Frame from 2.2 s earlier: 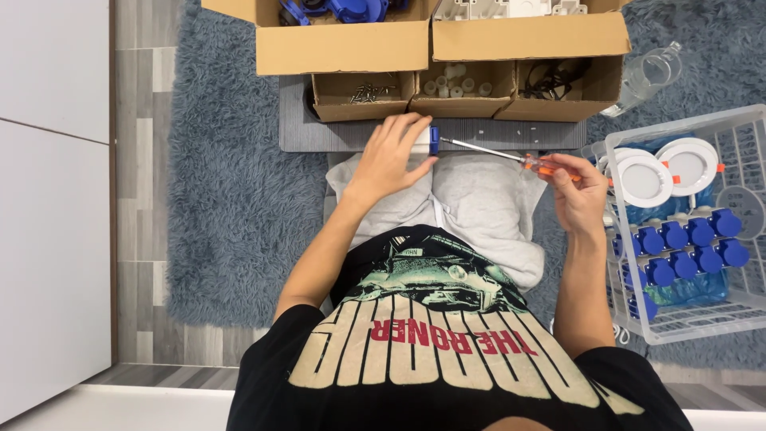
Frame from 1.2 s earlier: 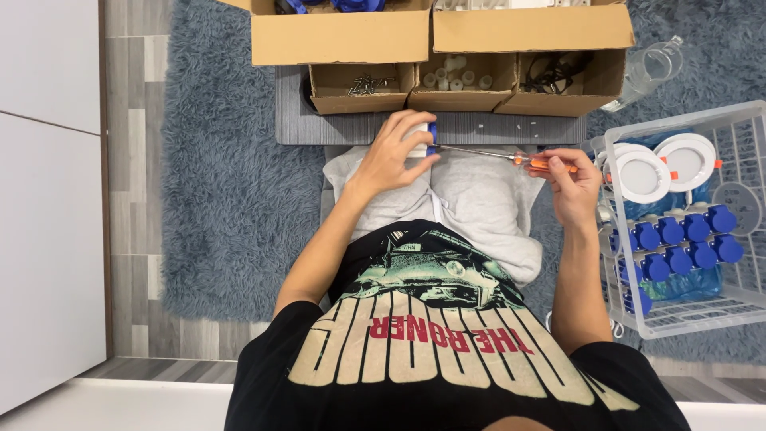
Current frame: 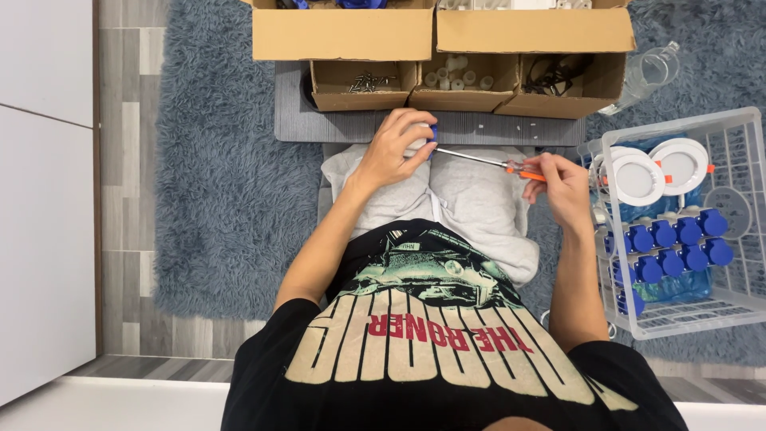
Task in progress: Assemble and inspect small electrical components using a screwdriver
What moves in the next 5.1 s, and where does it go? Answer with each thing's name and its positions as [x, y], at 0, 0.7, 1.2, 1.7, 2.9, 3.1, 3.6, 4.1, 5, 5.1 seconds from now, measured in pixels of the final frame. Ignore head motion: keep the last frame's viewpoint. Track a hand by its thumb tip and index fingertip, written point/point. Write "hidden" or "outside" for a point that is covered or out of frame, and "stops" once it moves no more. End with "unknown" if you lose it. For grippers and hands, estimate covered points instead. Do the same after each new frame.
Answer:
orange-handled screwdriver: [510, 169] [513, 164] [513, 165] [513, 163] [515, 161] [513, 167] [515, 165] [516, 166] [529, 165] [528, 164]
left hand: [434, 145]/[433, 139] [434, 139]/[432, 138] [434, 139]/[432, 137] [434, 139]/[433, 136] [434, 139]/[432, 137] [434, 139]/[432, 137] [432, 149]/[431, 136] [430, 152]/[433, 136] [389, 85]/[386, 87] [399, 96]/[392, 97]
right hand: [547, 155]/[529, 161] [540, 163]/[540, 155] [544, 159]/[541, 153] [538, 160]/[539, 152] [531, 171]/[543, 151] [549, 156]/[539, 155] [550, 156]/[540, 155] [547, 159]/[538, 156] [566, 167]/[555, 163] [566, 169]/[556, 162]

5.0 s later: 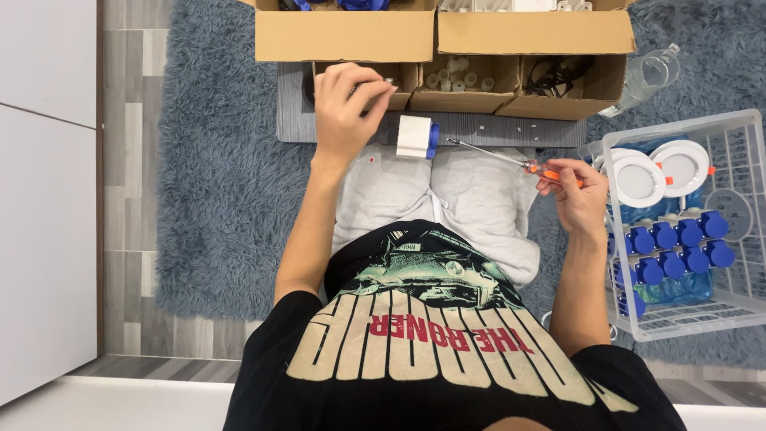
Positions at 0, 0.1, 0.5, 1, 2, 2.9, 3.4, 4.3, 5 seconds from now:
orange-handled screwdriver: [528, 166] [527, 165] [525, 157] [522, 161] [514, 164] [514, 160] [513, 162] [526, 168] [526, 165]
left hand: [389, 85]/[387, 87] [399, 96]/[393, 98] [431, 149]/[431, 114] [433, 150]/[435, 126] [433, 149]/[435, 143] [428, 150]/[435, 144] [427, 150]/[435, 144] [436, 141]/[440, 139] [435, 152]/[435, 119]
right hand: [565, 168]/[554, 164] [564, 170]/[555, 163] [565, 167]/[559, 153] [565, 162]/[556, 153] [557, 158]/[536, 155] [533, 164]/[537, 154] [536, 160]/[532, 154] [557, 167]/[549, 162] [557, 171]/[551, 159]

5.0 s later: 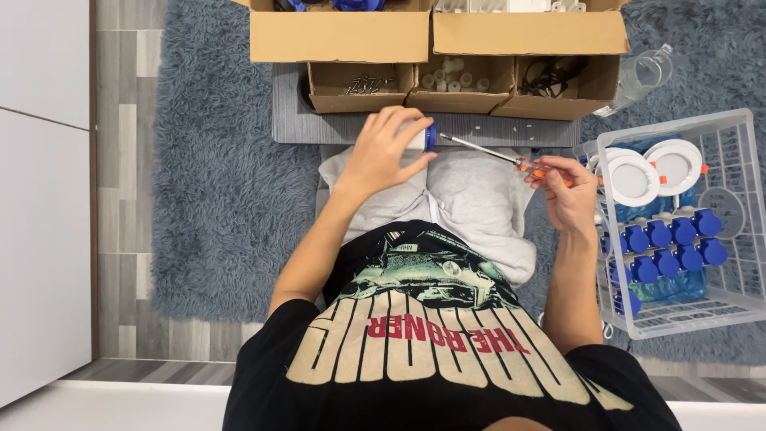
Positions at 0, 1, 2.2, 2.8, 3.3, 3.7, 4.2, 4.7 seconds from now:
orange-handled screwdriver: [522, 164] [516, 167] [508, 160] [508, 162] [507, 161] [506, 160] [506, 162] [513, 163]
left hand: [431, 152]/[431, 119] [429, 154]/[429, 144] stops
right hand: [553, 169]/[547, 158] [556, 164]/[547, 159] [534, 159]/[529, 151] [535, 155]/[531, 150] [531, 155]/[529, 148] [537, 149]/[527, 148] [537, 147]/[526, 154] [541, 156]/[534, 156]

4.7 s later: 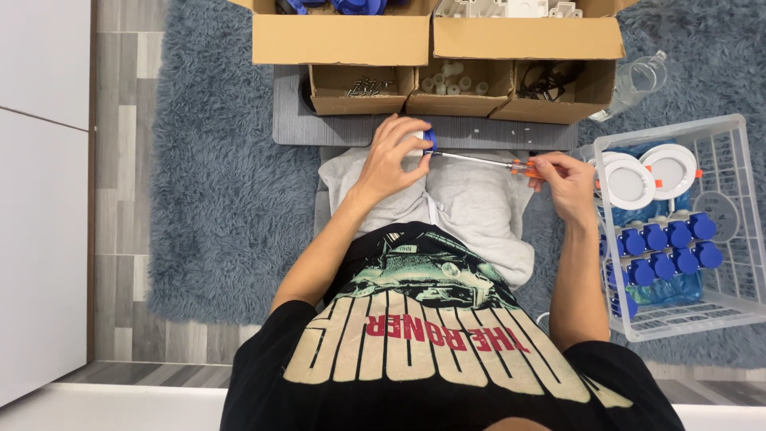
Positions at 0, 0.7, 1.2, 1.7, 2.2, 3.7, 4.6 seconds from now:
orange-handled screwdriver: [512, 166] [494, 183] [447, 200] [445, 214] stops
blue socket cover with black core: [430, 141] [429, 139] [429, 139] [429, 140] [423, 137] [416, 185] [423, 195]
left hand: [429, 155]/[430, 146] [400, 121]/[404, 120] [407, 127]/[407, 122] [419, 162]/[435, 141] [426, 162]/[437, 131] [426, 204]/[420, 176] [434, 212]/[421, 189]
right hand: [540, 159]/[533, 159] [517, 175]/[510, 176] [461, 210]/[460, 195] [405, 207]/[403, 199] [397, 212]/[394, 207] [407, 212]/[421, 210] [443, 173]/[435, 174]

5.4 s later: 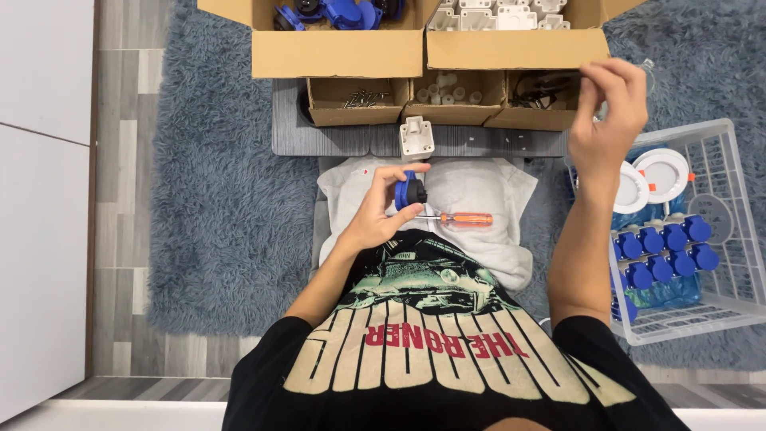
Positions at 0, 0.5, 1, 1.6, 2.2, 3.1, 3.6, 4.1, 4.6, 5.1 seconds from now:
blue socket cover with black core: [409, 192] [389, 178] [362, 176] [366, 181] [367, 184] [360, 182] [354, 180] [359, 180] [354, 176] [364, 177]
left hand: [420, 210]/[404, 181] [380, 182]/[391, 160] [344, 166]/[367, 162] [382, 173]/[380, 171] [381, 168]/[379, 177] [375, 165]/[370, 177] [367, 162]/[366, 175] [371, 164]/[371, 176] [370, 159]/[366, 169] [382, 161]/[376, 175]
right hand: [587, 78]/[581, 67] [461, 227]/[459, 211] [467, 231]/[463, 218] [461, 218]/[462, 207] [456, 222]/[446, 219] [443, 224]/[435, 233] [437, 228]/[432, 217] [442, 227]/[438, 214] [440, 229]/[432, 222] [447, 224]/[436, 235]

